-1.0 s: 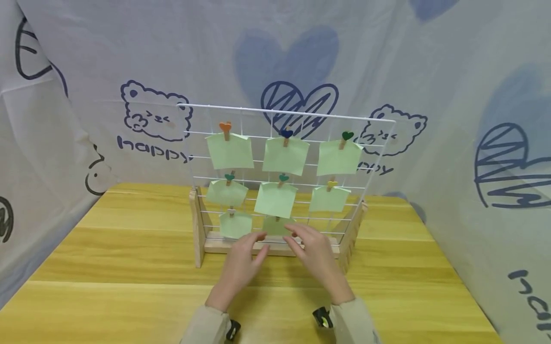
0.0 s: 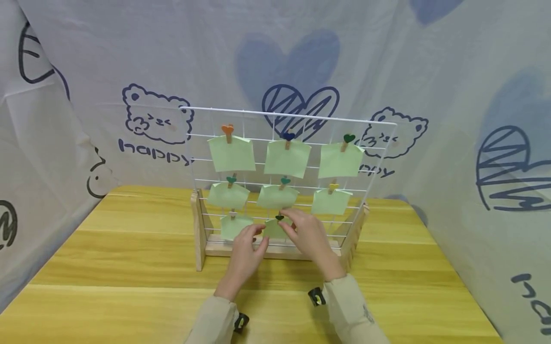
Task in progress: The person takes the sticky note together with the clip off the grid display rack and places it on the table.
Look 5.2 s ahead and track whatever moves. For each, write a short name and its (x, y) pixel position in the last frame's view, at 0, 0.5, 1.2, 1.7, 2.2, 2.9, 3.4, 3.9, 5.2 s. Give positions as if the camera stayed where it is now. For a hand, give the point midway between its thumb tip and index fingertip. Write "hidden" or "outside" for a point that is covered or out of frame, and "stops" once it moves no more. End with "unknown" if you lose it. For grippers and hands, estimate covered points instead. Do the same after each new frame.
light green sticky note: (276, 229) (277, 230) (279, 234) (278, 234) (279, 235) (283, 241) (292, 249) (303, 256) (331, 280)
dark green heart clip: (280, 219) (280, 218) (280, 218) (279, 218) (280, 220) (295, 226) (314, 238) (331, 247) (362, 269)
left hand: (267, 229) (268, 228) (270, 230) (270, 229) (269, 230) (271, 238) (278, 245) (289, 252) (316, 273)
right hand: (277, 215) (276, 214) (278, 213) (276, 215) (277, 216) (294, 221) (313, 232) (329, 243) (359, 261)

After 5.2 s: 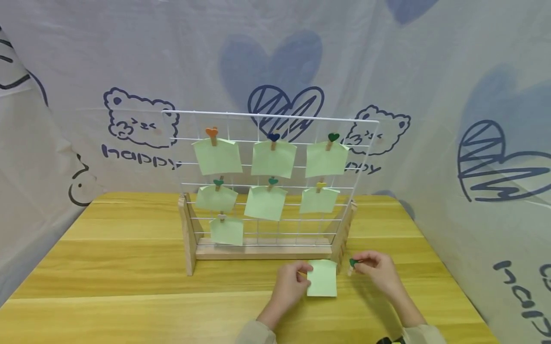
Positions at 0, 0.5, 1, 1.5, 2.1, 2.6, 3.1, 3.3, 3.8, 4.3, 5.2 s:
light green sticky note: (322, 278) (329, 288) (334, 289) (337, 292) stops
dark green heart clip: (352, 266) (354, 276) (355, 282) (356, 284) (354, 285) stops
left hand: (307, 272) (314, 279) (317, 281) (319, 284) (318, 281) (311, 271) (300, 264) (295, 262) (285, 258) (275, 252) (249, 245)
right hand: (349, 257) (349, 266) (350, 273) (350, 274) (349, 271) (343, 265) (329, 259) (324, 255) (310, 248) (296, 239) (267, 233)

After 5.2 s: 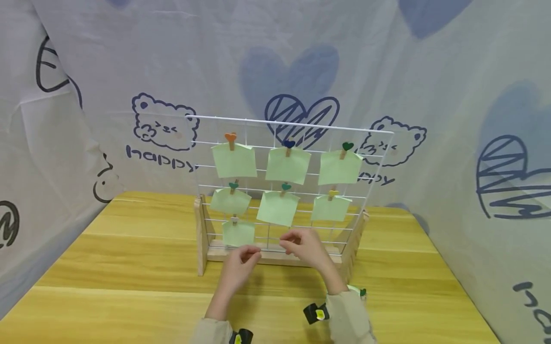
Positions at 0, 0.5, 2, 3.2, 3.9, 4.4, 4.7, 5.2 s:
left hand: (260, 248) (251, 244) (226, 231) stops
right hand: (278, 238) (266, 234) (239, 221) (233, 216) stops

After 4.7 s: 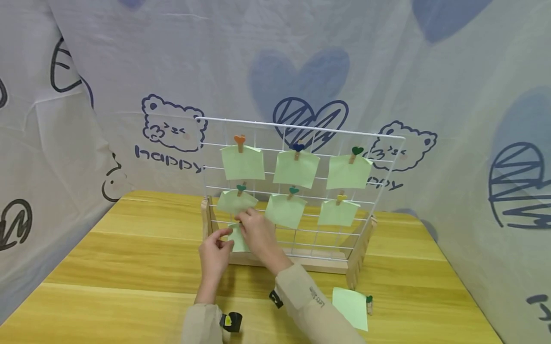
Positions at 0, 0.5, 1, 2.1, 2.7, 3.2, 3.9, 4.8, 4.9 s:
light green sticky note: (240, 240) (240, 241) (239, 241) (241, 245) (244, 246) (248, 249) (255, 253) (273, 259) (274, 261)
white heart clip: hidden hidden hidden (246, 228) (252, 239) (260, 244) (279, 249) (302, 260) (304, 261)
left hand: (233, 233) (232, 234) (231, 235) (230, 238) (233, 241) (237, 245) (241, 248) (259, 252) (260, 253)
right hand: (239, 219) (239, 220) (241, 221) (246, 225) (251, 235) (259, 238) (276, 240) (298, 252) (301, 253)

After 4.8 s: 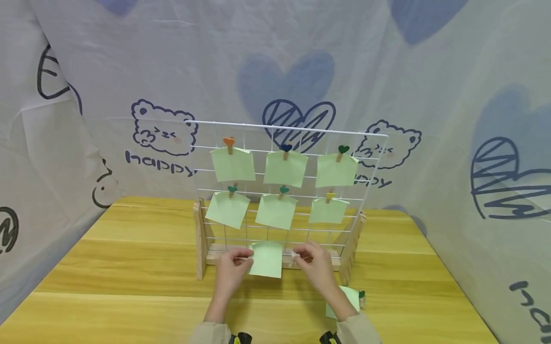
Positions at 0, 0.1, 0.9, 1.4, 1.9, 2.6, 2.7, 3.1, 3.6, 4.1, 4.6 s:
light green sticky note: (266, 259) (268, 260) (283, 268) (295, 276) (301, 282) (304, 284) stops
white heart clip: (294, 258) (297, 259) (317, 266) (328, 272) (328, 278) (323, 279) stops
left hand: (252, 253) (254, 253) (270, 259) (281, 265) (287, 271) (291, 276) (291, 276) (290, 279) (289, 279) (291, 278) (293, 275)
right hand: (291, 250) (293, 252) (313, 259) (324, 264) (323, 269) (319, 270) (319, 270) (320, 270) (319, 272) (319, 272) (318, 268)

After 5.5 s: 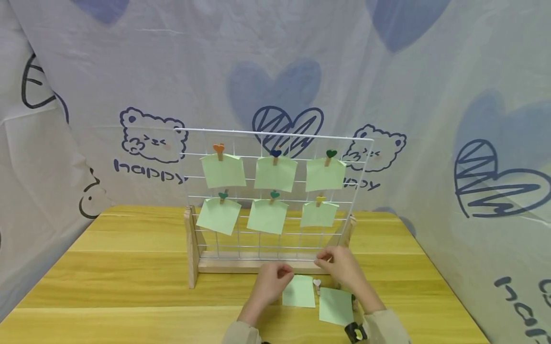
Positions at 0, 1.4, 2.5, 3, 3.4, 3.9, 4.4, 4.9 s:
left hand: (291, 267) (299, 250) (301, 225) (298, 216) (299, 214) (302, 215) (305, 216) (305, 218)
right hand: (311, 255) (321, 223) (322, 202) (321, 198) stops

